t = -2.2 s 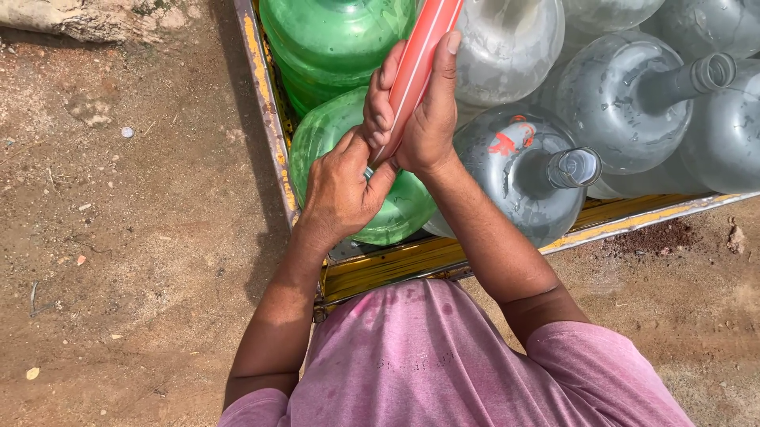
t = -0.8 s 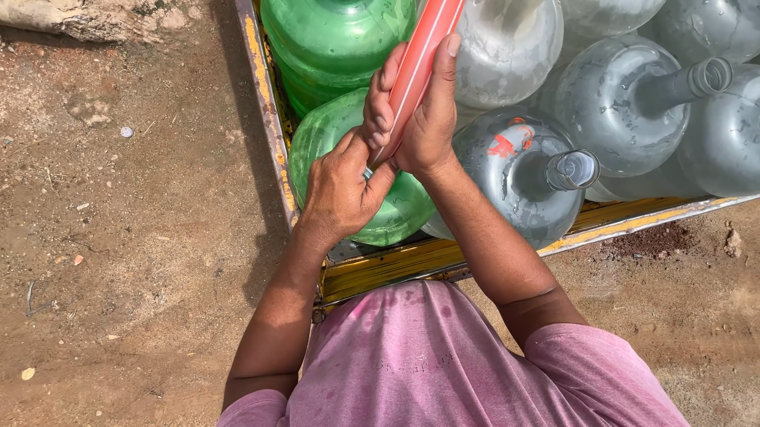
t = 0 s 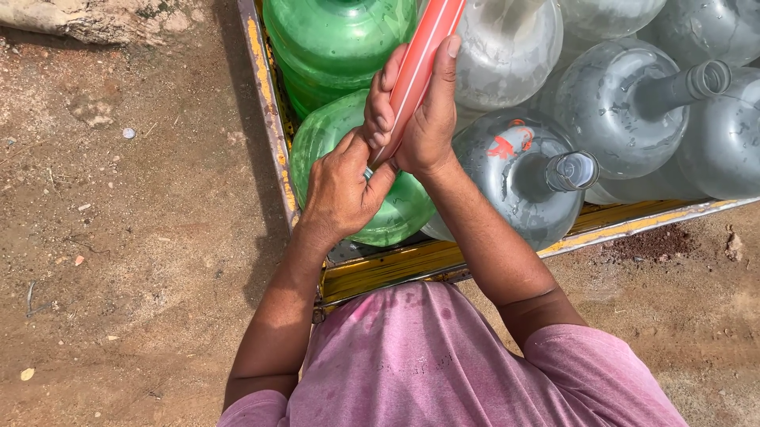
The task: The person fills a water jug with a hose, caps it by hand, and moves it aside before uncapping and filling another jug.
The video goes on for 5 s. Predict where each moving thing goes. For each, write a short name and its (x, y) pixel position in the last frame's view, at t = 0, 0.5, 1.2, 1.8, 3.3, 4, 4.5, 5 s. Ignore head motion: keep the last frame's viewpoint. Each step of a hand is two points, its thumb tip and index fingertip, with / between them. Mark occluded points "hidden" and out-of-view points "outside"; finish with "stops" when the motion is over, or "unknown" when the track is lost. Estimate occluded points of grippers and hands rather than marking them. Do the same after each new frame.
red hose with white stripes: (416, 75) (416, 74) (418, 74) (420, 73) (436, 65) (413, 76) (406, 100) (421, 113)
left hand: (393, 163)/(381, 132) (393, 163)/(381, 132) (395, 164)/(383, 132) (397, 164)/(383, 133) (401, 167)/(389, 135) (385, 158)/(374, 126) (430, 210)/(405, 193) (604, 282)/(591, 276)
right hand: (466, 44)/(392, 83) (466, 43)/(392, 82) (468, 45)/(394, 83) (468, 46)/(395, 84) (485, 56)/(405, 88) (472, 50)/(393, 80) (477, 50)/(397, 85) (497, 67)/(407, 102)

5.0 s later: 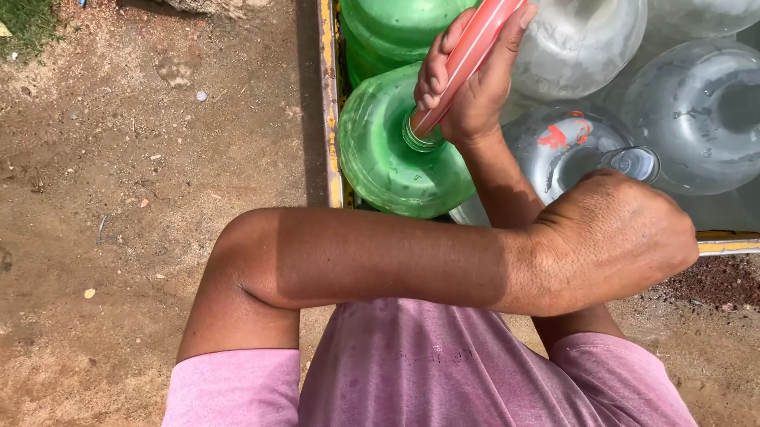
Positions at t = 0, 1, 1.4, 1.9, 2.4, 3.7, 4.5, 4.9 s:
red hose with white stripes: (464, 62) (453, 52) (455, 48) (473, 42) (480, 43) (446, 52) stops
small translucent white jug cap: hidden (387, 129) (409, 126) (417, 131) hidden (402, 122) stops
left hand: (637, 257)/(624, 250) (422, 118)/(409, 79) (435, 119)/(419, 84) (439, 122)/(422, 102) (438, 123)/(422, 74) (435, 119)/(422, 94) stops
right hand: (546, 13)/(452, 51) outside/(443, 34) outside/(443, 31) outside/(461, 53) outside/(468, 29) outside/(442, 39) stops

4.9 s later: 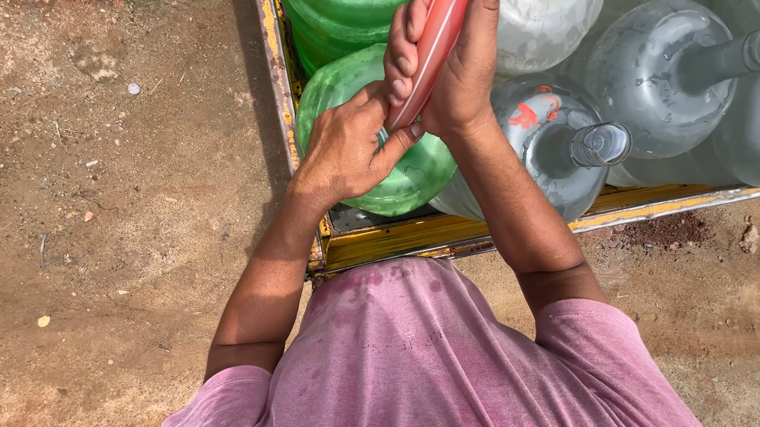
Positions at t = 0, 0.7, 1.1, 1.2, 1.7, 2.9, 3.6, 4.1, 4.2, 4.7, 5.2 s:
small translucent white jug cap: (382, 135) (381, 136) (381, 136) (380, 136) (381, 136) (340, 124) (344, 117) stops
left hand: (420, 131)/(400, 99) (419, 133)/(399, 98) (418, 132)/(399, 96) (418, 132)/(398, 96) (421, 134)/(398, 102) (339, 106)/(328, 66) (318, 91)/(332, 93) (333, 100)/(336, 96) (339, 102)/(336, 93) (327, 98)/(333, 85) (329, 98)/(336, 82)

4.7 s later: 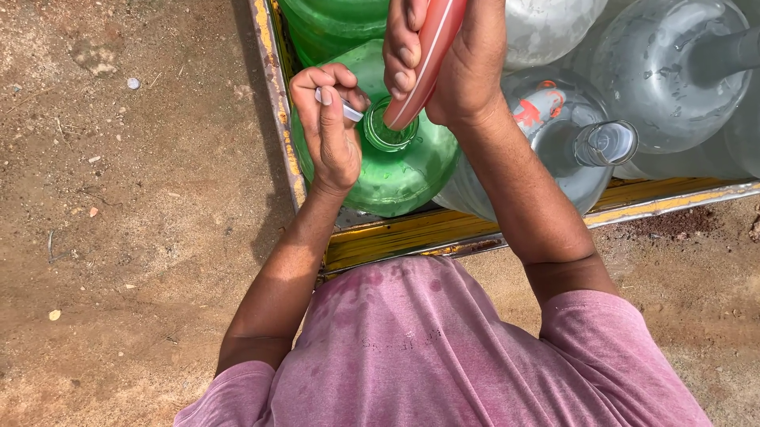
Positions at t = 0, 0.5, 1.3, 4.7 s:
red hose with white stripes: (430, 61) (433, 63) (431, 62) outside
left hand: (326, 92)/(332, 79) (328, 92)/(335, 75) (334, 96)/(340, 73) outside

